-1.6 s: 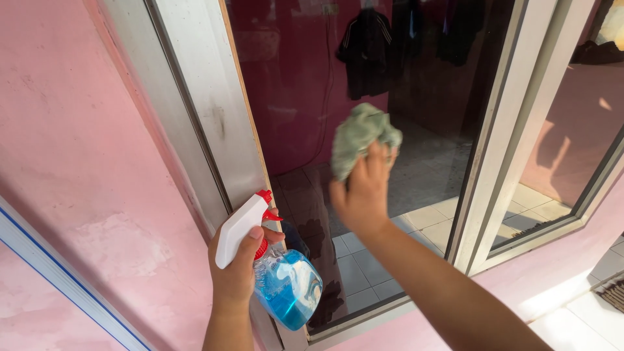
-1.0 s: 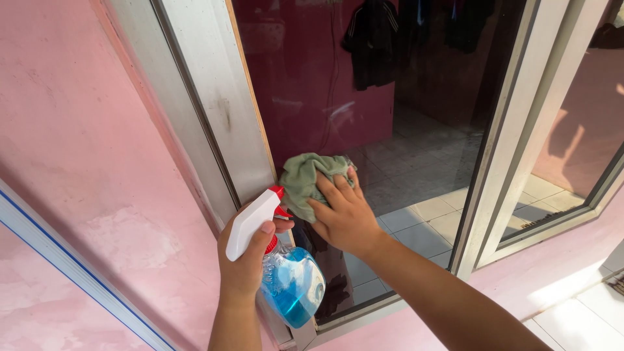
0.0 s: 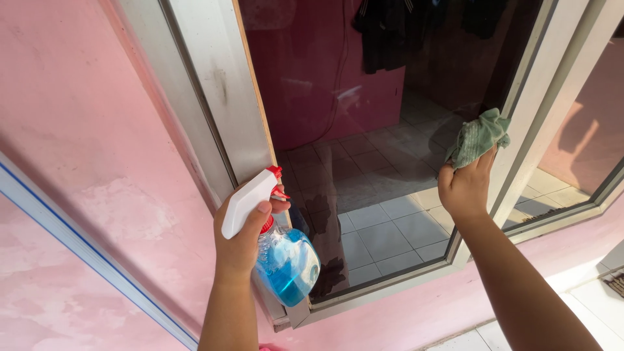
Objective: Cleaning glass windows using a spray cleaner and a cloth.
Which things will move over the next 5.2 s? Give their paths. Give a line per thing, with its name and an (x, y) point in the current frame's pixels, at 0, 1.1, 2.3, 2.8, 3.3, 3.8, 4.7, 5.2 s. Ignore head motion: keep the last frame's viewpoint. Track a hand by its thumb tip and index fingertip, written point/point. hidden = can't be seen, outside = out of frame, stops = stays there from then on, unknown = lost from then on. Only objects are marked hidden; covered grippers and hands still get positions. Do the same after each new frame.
spray bottle of blue glass cleaner: (277, 242) (284, 254) (280, 255) (283, 260) (288, 263) (291, 267) (336, 261) (367, 253)
green cleaning cloth: (480, 138) (323, 179) (435, 163) (453, 159) (369, 195) (335, 215) (435, 185) (461, 178)
left hand: (266, 200)/(268, 180) (273, 208)/(275, 190) (273, 213)/(267, 195) (279, 215)/(272, 195) (287, 221)/(278, 199) (292, 225)/(287, 203) (336, 224)/(329, 204) (362, 216)/(349, 195)
right hand: (450, 166)/(466, 136) (310, 216)/(310, 197) (400, 188)/(419, 164) (417, 175)/(446, 149) (340, 215)/(359, 206) (322, 246)/(319, 224) (422, 210)/(423, 193) (454, 195)/(458, 188)

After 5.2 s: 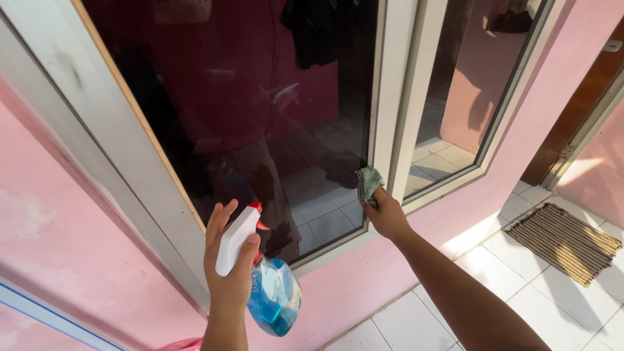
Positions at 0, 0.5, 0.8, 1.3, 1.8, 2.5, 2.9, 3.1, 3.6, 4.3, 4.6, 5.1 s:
spray bottle of blue glass cleaner: (263, 274) (274, 243) (282, 241) (270, 254) (245, 259) (233, 271) (229, 276) (227, 287) (212, 329) (224, 307) (224, 302) (219, 302)
green cleaning cloth: (369, 184) (351, 163) (330, 167) (338, 153) (357, 158) (301, 179) (259, 216) (272, 239) (368, 213) (296, 223) (269, 244) (320, 232)
left hand: (255, 236)/(244, 214) (262, 206)/(252, 187) (268, 204)/(260, 188) (256, 219)/(246, 203) (238, 224)/(231, 216) (230, 236)/(232, 222) (228, 242)/(229, 223) (226, 252)/(226, 232) (216, 288)/(218, 278) (228, 272)/(232, 258) (231, 269)/(234, 252) (229, 270)/(231, 259)
right hand: (363, 201)/(367, 194) (351, 179)/(353, 176) (332, 187)/(330, 171) (335, 182)/(337, 158) (340, 185)/(352, 158) (282, 209)/(284, 183) (253, 254)/(243, 238) (278, 264)/(266, 258) (352, 237)/(354, 220) (275, 247)/(278, 226) (261, 277)/(251, 257) (318, 249)/(312, 237)

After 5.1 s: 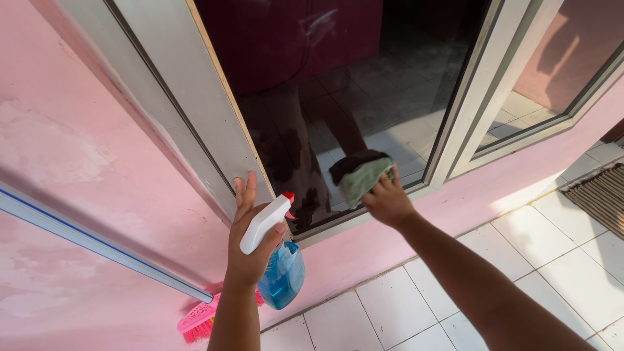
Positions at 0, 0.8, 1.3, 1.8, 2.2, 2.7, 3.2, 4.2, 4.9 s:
spray bottle of blue glass cleaner: (276, 253) (274, 251) (275, 254) (274, 253) (277, 252) (306, 237) (361, 228) (505, 151) (574, 29)
green cleaning cloth: (365, 179) (384, 168) (311, 202) (306, 216) (379, 190) (430, 171) (454, 197) (592, 141) outside
left hand: (285, 223)/(285, 211) (283, 222)/(283, 210) (285, 227)/(285, 211) (284, 225)/(285, 209) (289, 225)/(289, 212) (311, 211)/(310, 201) (363, 202)/(360, 189) (524, 119)/(505, 103) outside
right hand: (362, 196)/(356, 184) (356, 177)/(375, 160) (306, 229)/(295, 215) (313, 235)/(305, 228) (391, 202)/(371, 193) (425, 187)/(425, 176) (474, 183)/(449, 183) (623, 131)/(587, 120) outside

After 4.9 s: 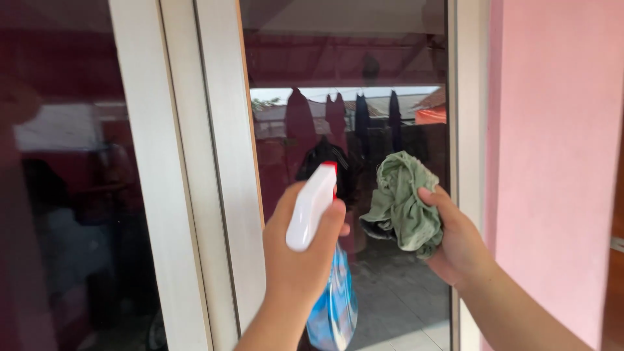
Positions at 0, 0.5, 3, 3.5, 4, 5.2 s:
spray bottle of blue glass cleaner: (327, 263) (390, 158) (233, 162) (247, 170) (251, 177) (263, 179)
green cleaning cloth: (402, 203) (427, 161) outside outside hidden outside
left hand: (340, 205)/(332, 188) (405, 61)/(375, 66) (231, 109)/(240, 107) (243, 110)/(246, 107) (252, 86)/(248, 80) (246, 95)/(246, 71)
right hand: (425, 189)/(403, 177) (446, 152)/(426, 131) outside outside outside (239, 13)/outside

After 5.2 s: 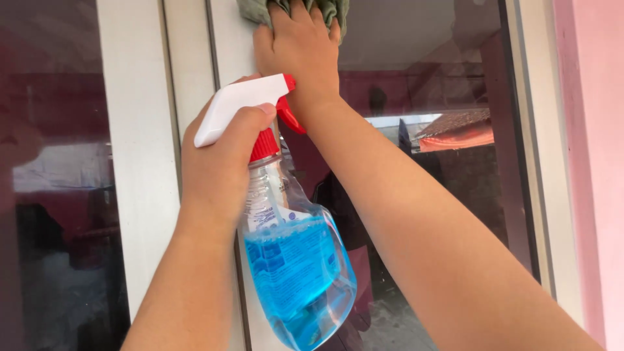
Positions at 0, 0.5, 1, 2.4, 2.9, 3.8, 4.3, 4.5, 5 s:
spray bottle of blue glass cleaner: (285, 216) (269, 231) (263, 242) (278, 264) (279, 266) (296, 285) (318, 306) (322, 314) (329, 340)
green cleaning cloth: (293, 10) (304, 45) (473, 58) (320, 112) (332, 143) (546, 156) (560, 177) (510, 184) (372, 225)
left hand: (262, 108)/(266, 84) (246, 126)/(249, 100) (245, 143)/(243, 114) (254, 170)/(271, 147) (259, 176)/(270, 146) (279, 202)/(289, 170) (295, 226)/(300, 190) (297, 229)/(304, 192) (308, 248)/(314, 207)
right hand: (267, 29)/(270, 11) (298, 67)/(296, 35) (441, 85)/(456, 54) (299, 159)/(300, 129) (323, 189)/(315, 157) (518, 191)/(538, 163) (517, 194)/(540, 172) (478, 203)/(485, 184) (348, 277)/(353, 254)

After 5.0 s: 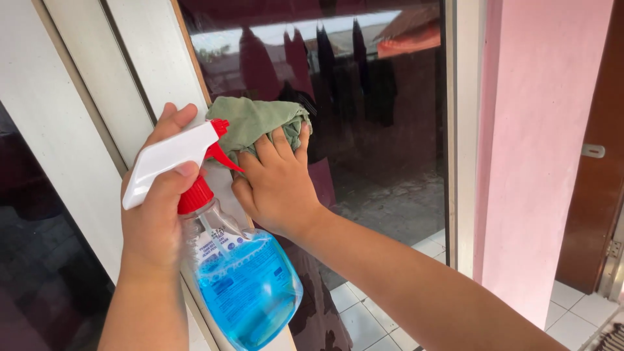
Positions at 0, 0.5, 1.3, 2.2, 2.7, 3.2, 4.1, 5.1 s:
spray bottle of blue glass cleaner: (228, 246) (207, 259) (132, 248) (183, 238) (172, 250) (166, 253) (152, 257) (168, 337)
green cleaning cloth: (257, 125) (266, 161) (368, 113) (368, 149) (242, 192) (268, 250) (411, 194) (266, 228)
left hand: (186, 167)/(183, 114) (163, 179)/(165, 128) (98, 162)/(92, 110) (173, 163)/(169, 118) (159, 179)/(157, 133) (145, 180)/(141, 134) (128, 185)/(130, 138) (180, 280)/(189, 252)
right hand: (239, 181)/(241, 157) (263, 212)/(258, 188) (350, 144)/(360, 123) (336, 178)/(349, 165) (214, 235)/(222, 211) (253, 295)/(257, 278) (386, 216)/(397, 194) (232, 258)/(240, 231)

